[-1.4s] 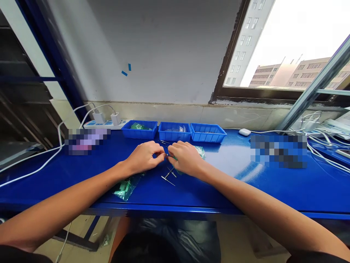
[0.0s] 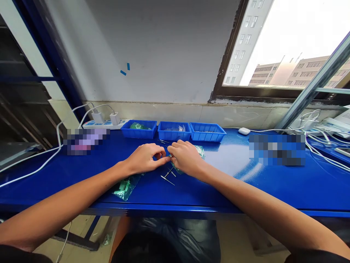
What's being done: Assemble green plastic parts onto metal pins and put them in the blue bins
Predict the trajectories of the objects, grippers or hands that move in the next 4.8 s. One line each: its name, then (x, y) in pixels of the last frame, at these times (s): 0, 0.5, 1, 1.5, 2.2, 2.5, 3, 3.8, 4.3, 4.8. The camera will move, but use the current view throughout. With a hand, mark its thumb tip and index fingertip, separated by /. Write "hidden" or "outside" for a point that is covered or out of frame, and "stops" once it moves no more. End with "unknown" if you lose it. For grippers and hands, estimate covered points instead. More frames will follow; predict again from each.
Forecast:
left hand: (169, 159)/(164, 161) (162, 155)/(161, 159) (162, 156)/(161, 159) (166, 158)/(164, 158) (165, 158)/(166, 159) (164, 158)/(167, 157) (162, 152)/(162, 151) (169, 157)/(164, 158) (163, 156)/(161, 156) (165, 156)/(163, 156)

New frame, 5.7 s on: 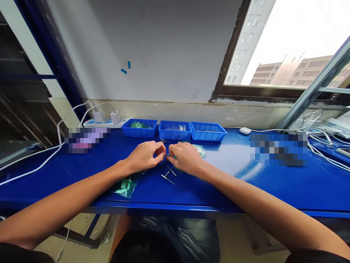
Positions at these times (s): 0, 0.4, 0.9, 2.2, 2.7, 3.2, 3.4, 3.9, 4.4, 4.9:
thin metal pin: (166, 154) (166, 154) (170, 154) (202, 119) hidden hidden hidden hidden hidden hidden
thin metal pin: hidden hidden hidden (166, 141) (166, 141) (163, 140) (166, 140) (168, 147) (171, 145) (171, 146)
left hand: (163, 155)/(163, 156) (163, 154)/(163, 154) (169, 156)/(163, 157) (163, 149)/(164, 142) (161, 148)/(163, 143) (159, 141)/(160, 141) (165, 141)/(163, 140) (163, 147)/(161, 149) (170, 147)/(166, 147) (167, 143)/(162, 144)
right hand: (168, 157)/(171, 156) (169, 157)/(170, 157) (170, 157)/(172, 156) (205, 121)/(205, 121) (180, 137)/(182, 138) (175, 144)/(176, 144) (175, 146)/(176, 146) (172, 149)/(171, 148) (174, 150)/(174, 151) (175, 150)/(175, 151)

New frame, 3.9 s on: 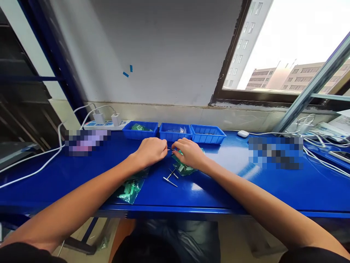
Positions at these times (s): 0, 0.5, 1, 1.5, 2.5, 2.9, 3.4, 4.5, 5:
thin metal pin: (169, 150) (173, 148) (172, 149) (173, 150) (172, 149) (172, 150) (176, 152) (173, 151) (171, 151)
left hand: (165, 150)/(162, 151) (172, 150)/(167, 150) (168, 146)/(163, 147) (171, 151)/(170, 151) (157, 134)/(154, 136) (154, 149)/(151, 149) (177, 155)/(171, 157) (172, 152)/(169, 153) (168, 152)/(167, 153)

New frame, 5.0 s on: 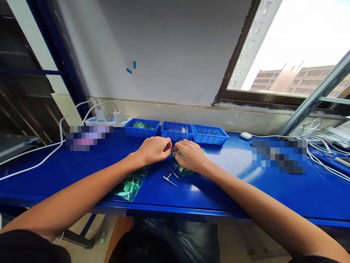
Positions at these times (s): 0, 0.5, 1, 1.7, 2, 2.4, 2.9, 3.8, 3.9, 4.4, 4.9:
thin metal pin: (173, 150) (174, 148) (172, 146) (173, 142) (173, 140) (174, 138) (176, 139) (176, 140) (176, 140) (173, 143) (175, 143)
left hand: (170, 151)/(169, 151) (173, 149)/(168, 152) (169, 146)/(168, 146) (171, 143)/(168, 144) (170, 141)/(168, 142) (170, 140)/(169, 139) (172, 140)/(170, 139) (172, 142)/(171, 140) (172, 142)/(171, 140) (175, 147)/(174, 148) (179, 147)/(175, 150)
right hand: (176, 152)/(176, 153) (177, 151)/(177, 153) (177, 149)/(176, 150) (177, 145)/(178, 146) (178, 144)/(177, 144) (178, 143)/(179, 143) (183, 144)/(186, 143) (182, 146)/(183, 149) (182, 146)/(184, 149) (180, 143)/(171, 145) (180, 141)/(173, 142)

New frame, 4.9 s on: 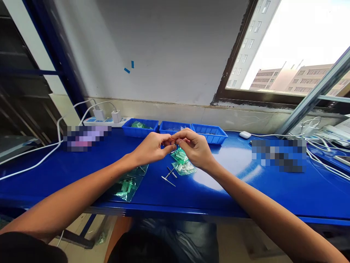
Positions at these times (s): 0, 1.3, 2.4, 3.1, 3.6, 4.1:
thin metal pin: (173, 142) (211, 128) hidden hidden hidden hidden
thin metal pin: hidden (166, 153) (171, 149) (172, 147) stops
left hand: (177, 147)/(173, 150) (158, 153)/(158, 156) (168, 150)/(167, 149) (168, 148)/(167, 147) (169, 147)/(168, 145) (168, 147)/(166, 148)
right hand: (178, 141)/(171, 142) (211, 126)/(208, 127) (174, 148)/(175, 152) (174, 146)/(175, 152) (175, 146)/(175, 149) (174, 147)/(174, 148)

